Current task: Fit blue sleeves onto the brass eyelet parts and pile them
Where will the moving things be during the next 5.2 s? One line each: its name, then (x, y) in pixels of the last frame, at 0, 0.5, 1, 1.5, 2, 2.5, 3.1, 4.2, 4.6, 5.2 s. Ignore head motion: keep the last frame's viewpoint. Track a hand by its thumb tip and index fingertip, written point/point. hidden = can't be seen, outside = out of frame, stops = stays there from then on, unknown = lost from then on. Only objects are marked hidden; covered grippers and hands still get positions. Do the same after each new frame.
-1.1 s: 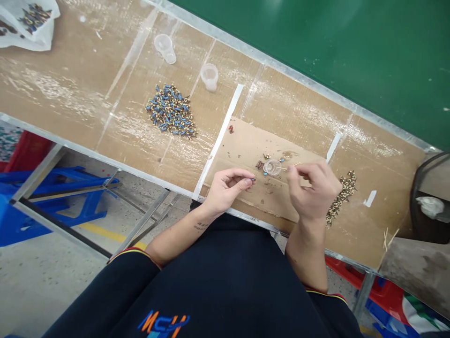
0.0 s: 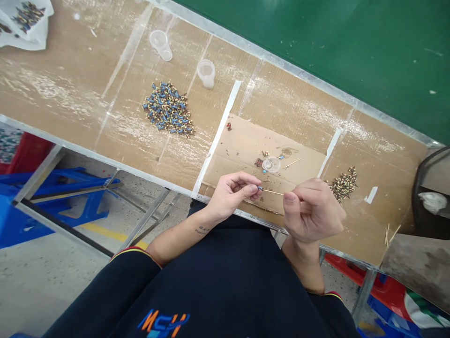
wooden toothpick applicator: (273, 192) (293, 182) (281, 166) (275, 168) stops
small blue sleeve: (259, 189) (257, 188) (254, 189) (253, 184) (248, 183) (251, 186) (256, 193) (255, 199) (256, 196) (253, 198)
brass eyelet part: hidden hidden hidden hidden hidden hidden (293, 194) (259, 199) stops
left hand: (261, 185)/(260, 185) (258, 187)/(257, 188) (256, 188)/(253, 188) (254, 184)/(251, 181) (252, 189)/(246, 182) (253, 186)/(247, 185) (258, 191)/(255, 193) (259, 198)/(254, 204) (259, 194)/(256, 202) (254, 203)/(254, 202)
right hand: (287, 189)/(284, 199) (307, 179)/(304, 188) (288, 166)/(285, 169) (281, 167)/(281, 173) (350, 173)/(348, 171) (325, 182)/(322, 182) (286, 193)/(290, 191) (257, 199)/(255, 201) stops

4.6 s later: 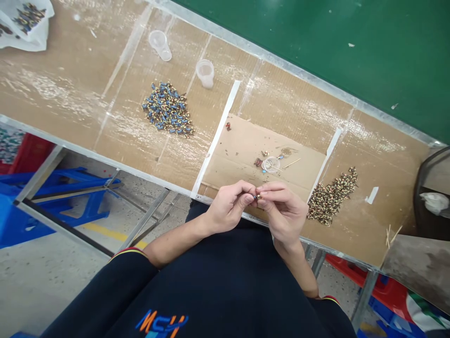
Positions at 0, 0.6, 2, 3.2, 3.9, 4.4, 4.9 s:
small blue sleeve: (255, 196) (252, 198) (259, 197) (262, 202) (260, 206) (262, 213) (263, 202)
brass eyelet part: (258, 196) (256, 198) (264, 195) (269, 200) (265, 205) (267, 211) (268, 202)
left hand: (258, 194)/(255, 202) (253, 203)/(253, 202) (260, 199)/(263, 194) (264, 206)/(263, 204) (261, 209)/(257, 209) (262, 216)/(260, 218) (264, 205)/(262, 204)
right hand: (257, 198)/(256, 199) (254, 198)/(254, 201) (262, 196)/(262, 197) (266, 203)/(266, 205) (263, 208)/(262, 210) (262, 214)/(263, 217) (270, 207)/(266, 200)

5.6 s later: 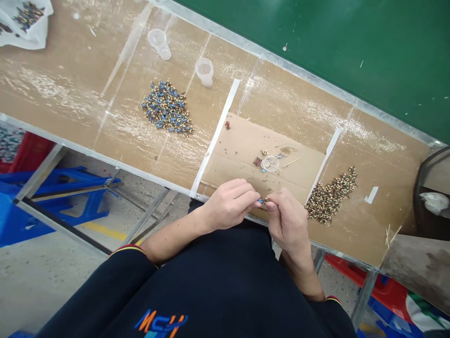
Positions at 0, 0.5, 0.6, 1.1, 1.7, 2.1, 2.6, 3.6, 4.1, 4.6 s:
small blue sleeve: (261, 200) (260, 205) (261, 205) (259, 206) (255, 204) (256, 208) (255, 212) (254, 202) (254, 207) hidden
brass eyelet part: (266, 200) (264, 203) (265, 203) (262, 204) (261, 205) (259, 207) (258, 210) (259, 200) (257, 206) hidden
left hand: (262, 205)/(257, 206) (260, 204)/(258, 211) (261, 205)/(259, 211) (259, 207)/(256, 215) (256, 212)/(254, 212) (258, 213)/(254, 219) (257, 215)/(248, 225) (256, 206)/(251, 214) (255, 211)/(251, 220) (184, 119)/(186, 143)
right hand: (267, 202)/(262, 208) (264, 204)/(260, 217) (265, 204)/(261, 218) (261, 206)/(258, 219) (274, 212)/(260, 215) (262, 209)/(255, 215) (260, 214)/(255, 220) (260, 203)/(257, 213) (258, 210)/(255, 222) (262, 209)/(245, 203)

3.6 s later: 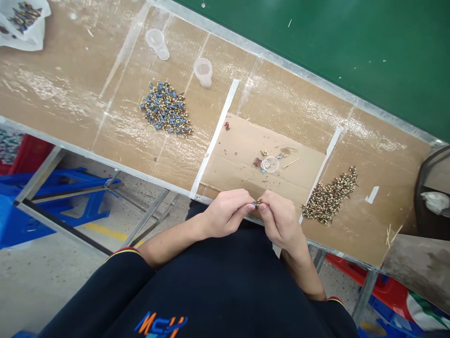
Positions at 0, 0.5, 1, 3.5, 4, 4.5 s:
left hand: (256, 208)/(251, 216) (255, 213)/(252, 222) (183, 120)/(185, 144) unknown
right hand: (260, 204)/(257, 214) (258, 212)/(255, 223) (262, 211)/(245, 204) unknown

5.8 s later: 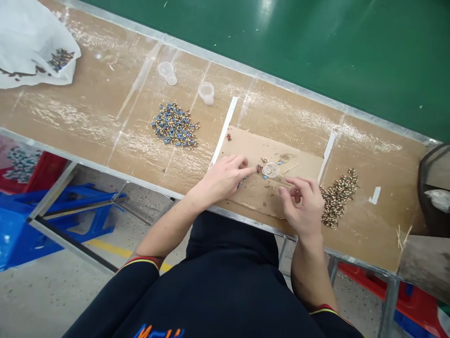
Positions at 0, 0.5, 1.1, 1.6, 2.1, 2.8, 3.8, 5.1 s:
wooden toothpick applicator: (274, 175) (275, 173) (272, 167) (280, 172) (274, 185) (263, 211) (272, 207) (280, 174)
small blue sleeve: hidden hidden (236, 175) (242, 193) (260, 210) (256, 211) (255, 213) (249, 201)
left hand: (240, 173)/(251, 172) (242, 175)/(243, 178) (236, 175)/(237, 174) (248, 193)/(246, 196) (260, 209)/(253, 218) (259, 211)/(251, 220) (259, 213)/(250, 222) (249, 203)/(254, 208)
right hand: (282, 186)/(283, 180) (280, 176)/(277, 178) (272, 169)/(269, 173) (287, 172)/(284, 178) unknown

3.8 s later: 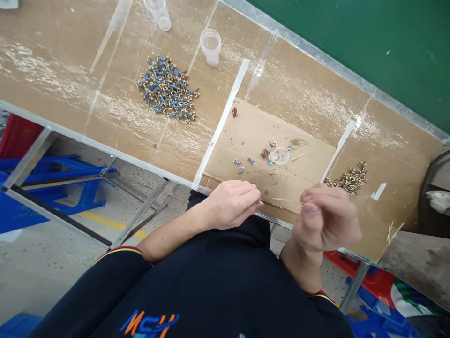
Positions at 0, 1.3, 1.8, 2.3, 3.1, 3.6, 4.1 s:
wooden toothpick applicator: (287, 200) (290, 161) (280, 159) (278, 170) (271, 201) (289, 154) (279, 158)
small blue sleeve: (258, 202) (253, 189) (251, 187) (251, 190) (255, 196) (250, 199) (246, 194)
left hand: (263, 203)/(251, 210) (254, 192)/(257, 197) (252, 189)/(251, 190) (250, 190)/(249, 193) (257, 196)/(253, 199) (252, 204)/(245, 202) (247, 197)/(237, 195)
right hand: (305, 198)/(299, 201) (290, 164)/(294, 155) (281, 163)/(281, 165) (319, 176)/(313, 181) (286, 196)/(281, 206) (297, 153)/(294, 156) (358, 184)/(356, 181)

